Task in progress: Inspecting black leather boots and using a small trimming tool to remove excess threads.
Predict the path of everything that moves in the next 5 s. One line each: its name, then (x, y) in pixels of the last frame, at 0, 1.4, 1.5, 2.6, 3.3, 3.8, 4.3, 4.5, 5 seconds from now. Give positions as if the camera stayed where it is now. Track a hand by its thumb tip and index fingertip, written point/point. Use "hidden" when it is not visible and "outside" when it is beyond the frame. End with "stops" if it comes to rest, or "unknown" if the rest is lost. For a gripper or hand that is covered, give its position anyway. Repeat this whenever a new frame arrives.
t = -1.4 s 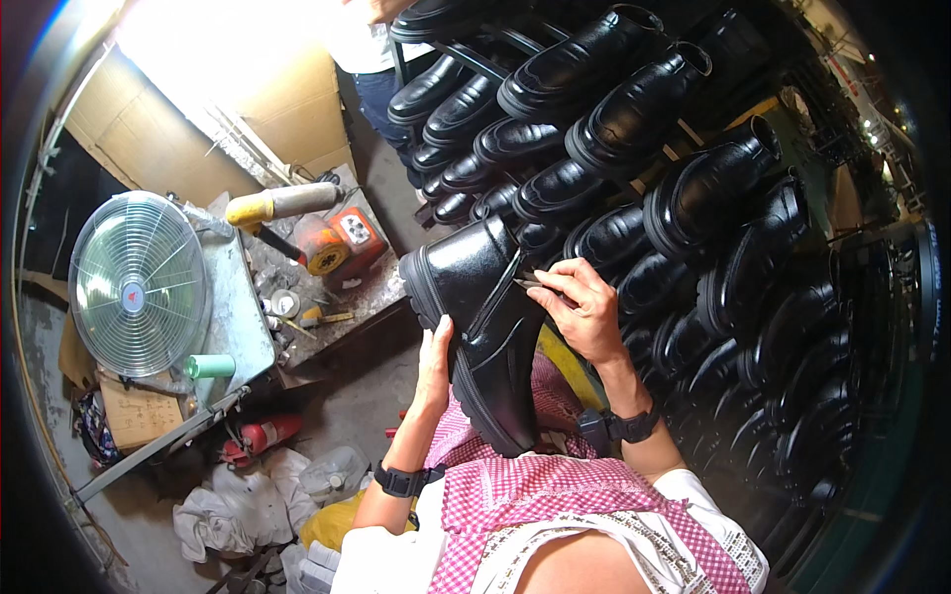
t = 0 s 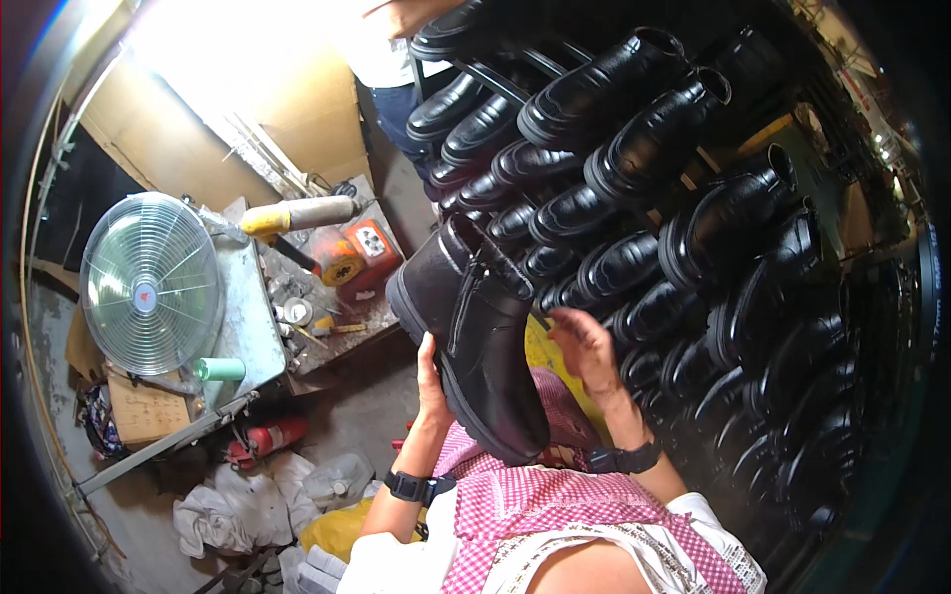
black leather ankle boot: (475, 334) (415, 189) (423, 118) (532, 41) stops
black leather ankle boot: (594, 92) (594, 92) (594, 92) (612, 93) (451, 127) (486, 286) (464, 330) (457, 312) (426, 266)
small thread snips: (542, 319) (536, 345) (541, 349) (544, 348) (547, 329) hidden hidden hidden hidden
left hand: (425, 334)/(460, 322) (411, 221)/(385, 194) (412, 143)/(394, 119) (635, 96)/(605, 47) (402, 128)/(380, 119) (456, 293)/(445, 276) (433, 336)/(433, 328) (412, 346)/(413, 339) (387, 391)/(394, 389)
right hand: (554, 335)/(553, 313) (514, 355)/(519, 318) (524, 356)/(526, 327) (540, 337)/(538, 329) (534, 330)/(537, 311) (529, 352)/(526, 311) (499, 365)/(495, 338) (469, 344)/(478, 319) (424, 287)/(455, 261)

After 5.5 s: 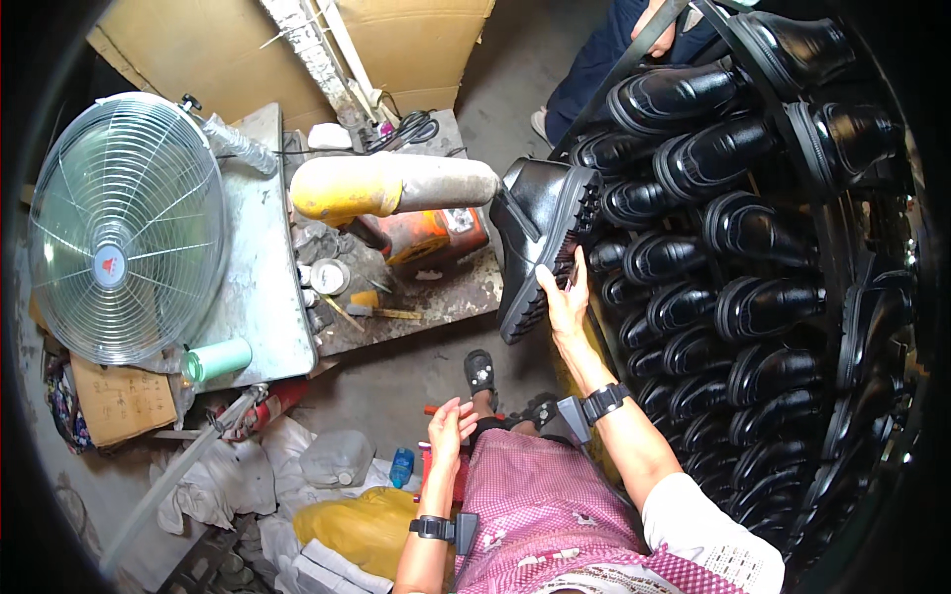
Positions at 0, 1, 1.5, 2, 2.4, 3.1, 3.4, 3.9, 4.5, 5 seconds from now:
black leather ankle boot: (542, 241) (538, 234) (546, 281) (554, 336) (560, 343) (559, 337) (565, 310) (543, 244) (538, 228) (550, 276)
left hand: (453, 406)/(457, 398) (451, 403)/(456, 396) (454, 387)/(460, 380) (478, 240)/(466, 234) (468, 199)/(434, 200) (448, 191)/(424, 203) (478, 254)/(474, 247) (481, 389)/(486, 385) (470, 383)/(475, 378) (486, 354)/(488, 350)
right hand: (537, 271)/(577, 247) (535, 271)/(578, 244) (544, 326)/(587, 292) (558, 376)/(587, 348) (565, 381)/(589, 359) (565, 371)/(588, 350) (566, 349)/(596, 325) (549, 286)/(580, 256) (538, 272)/(575, 240) (563, 326)/(592, 293)

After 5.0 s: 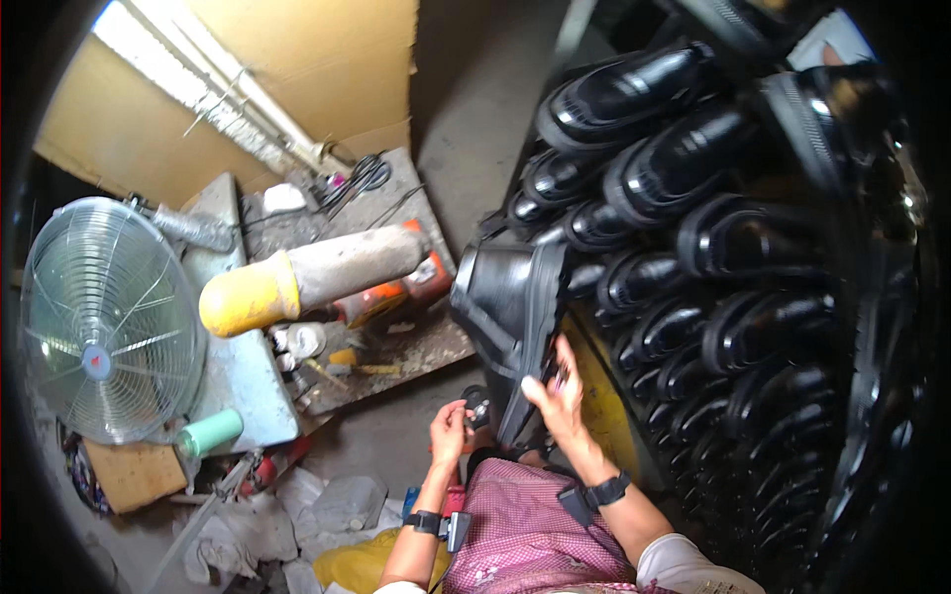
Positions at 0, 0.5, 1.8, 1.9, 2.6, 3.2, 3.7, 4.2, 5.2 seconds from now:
black leather ankle boot: (510, 327) (554, 459) (622, 584) (622, 586) (618, 574) (620, 564) (620, 558) (624, 553) (625, 546)
small thread snips: hidden hidden (678, 537) (678, 537) (693, 548) (684, 544) (681, 540) (715, 523) (711, 519)
left hand: (462, 407)/(466, 401) (528, 460)/(523, 428) (613, 572)/(603, 521) (614, 574)/(604, 522) (600, 558)/(584, 527) (600, 558)/(585, 524) (601, 557)/(587, 517) (603, 556)/(594, 517) (601, 556)/(604, 520)
right hand: (525, 382)/(560, 337) (600, 490)/(579, 469) (677, 543)/(698, 532) (682, 541)/(701, 533) (700, 557)/(712, 537) (690, 553)/(699, 535) (689, 546)/(696, 532) (719, 531)/(732, 510) (716, 522)/(736, 509)

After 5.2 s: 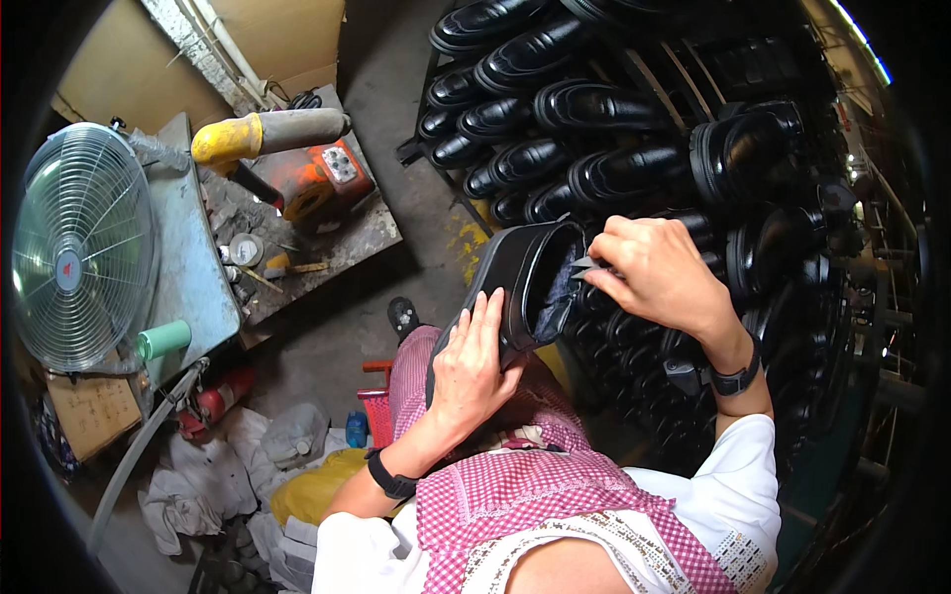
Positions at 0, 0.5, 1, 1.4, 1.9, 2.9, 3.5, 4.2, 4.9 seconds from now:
black leather ankle boot: (517, 304) (510, 302) (510, 297) (469, 250) (673, 56) hidden (696, 66) stops
black leather ankle boot: (743, 153) (743, 153) (743, 153) (743, 153) (743, 153) (760, 123) (739, 177) (722, 223) (676, 286)
small thread snips: (590, 269) (584, 251) (606, 249) (622, 247) (610, 315) hidden hidden hidden (703, 357)
left hand: (510, 354)/(495, 290) (507, 354)/(492, 293) (510, 339)/(497, 281) (468, 273)/(450, 232) (690, 42)/(679, 17) (770, 128)/(752, 87) (749, 262)/(714, 171) (712, 307)/(677, 224) (564, 292)/(565, 265)
right hand: (597, 272)/(611, 258) (595, 257)/(607, 249) (576, 283)/(582, 278) (631, 263)/(629, 248) (608, 321)/(603, 313) (606, 347)/(603, 330) (688, 359)/(702, 275) (706, 363)/(732, 290) (694, 383)/(692, 305)

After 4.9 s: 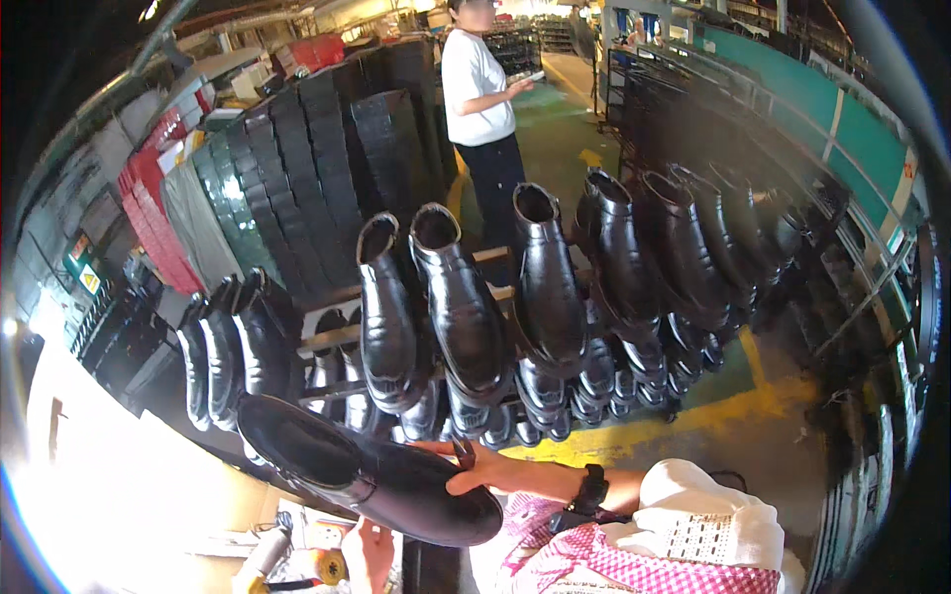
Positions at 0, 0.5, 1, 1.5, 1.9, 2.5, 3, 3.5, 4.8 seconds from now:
black leather ankle boot: (371, 472) (387, 488) (395, 504) (414, 482) (402, 519) (410, 522) (407, 540) (428, 532) (443, 513)
left hand: (381, 520)/(373, 506) (428, 541)/(428, 538) outside (398, 560)/(405, 550) (396, 560)/(404, 553) (356, 552)/(329, 547) (341, 546)/(347, 548) (338, 520)/(348, 522) (386, 535)/(393, 532)
right hand: (449, 492)/(412, 448) (467, 489)/(427, 457) (476, 503)/(437, 489) (485, 476)/(461, 492) (464, 523)/(430, 480) (449, 515)/(430, 506) (439, 529)/(433, 513) (465, 520)/(466, 510) (506, 507)/(484, 513)

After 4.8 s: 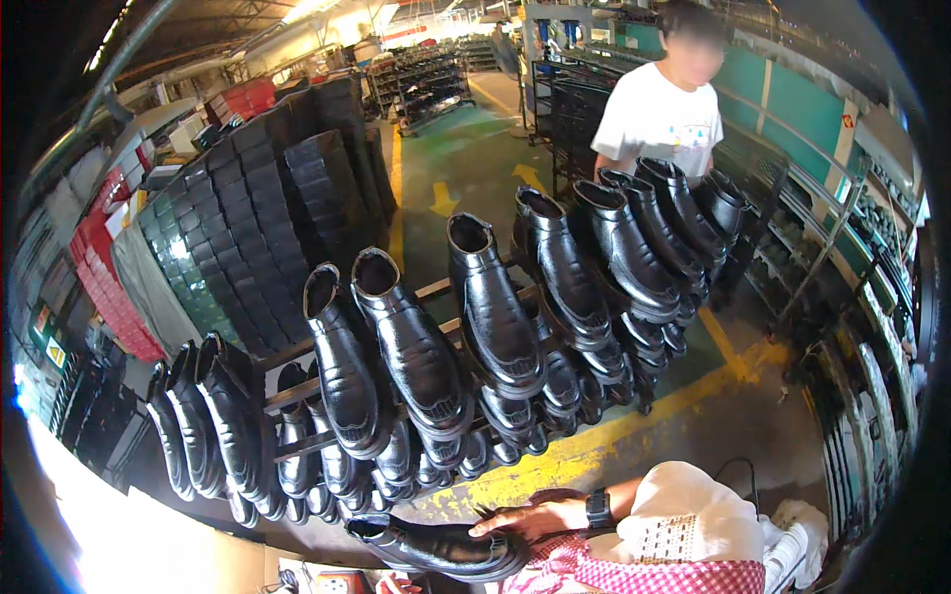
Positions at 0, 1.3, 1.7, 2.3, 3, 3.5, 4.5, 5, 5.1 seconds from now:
black leather ankle boot: (438, 548) (414, 547) (397, 569) (401, 587) (406, 581) (403, 586) (275, 404) stops
small thread snips: hidden (459, 525) (445, 543) (379, 554) (384, 556) (368, 516) (456, 521) (477, 504) (486, 499)
left hand: (390, 577)/(396, 574) (420, 579)/(400, 582) (417, 578)/(377, 593) outside outside outside (263, 410)/(238, 383) (361, 339)/(305, 337) (351, 344)/(315, 346)
right hand: (497, 532)/(478, 540) (462, 537)/(454, 542) (440, 551)/(431, 545) (383, 558)/(375, 544) (389, 559)/(382, 551) (371, 520)/(372, 516) (458, 525)/(462, 521) (482, 510)/(482, 507) (487, 509)/(483, 503)

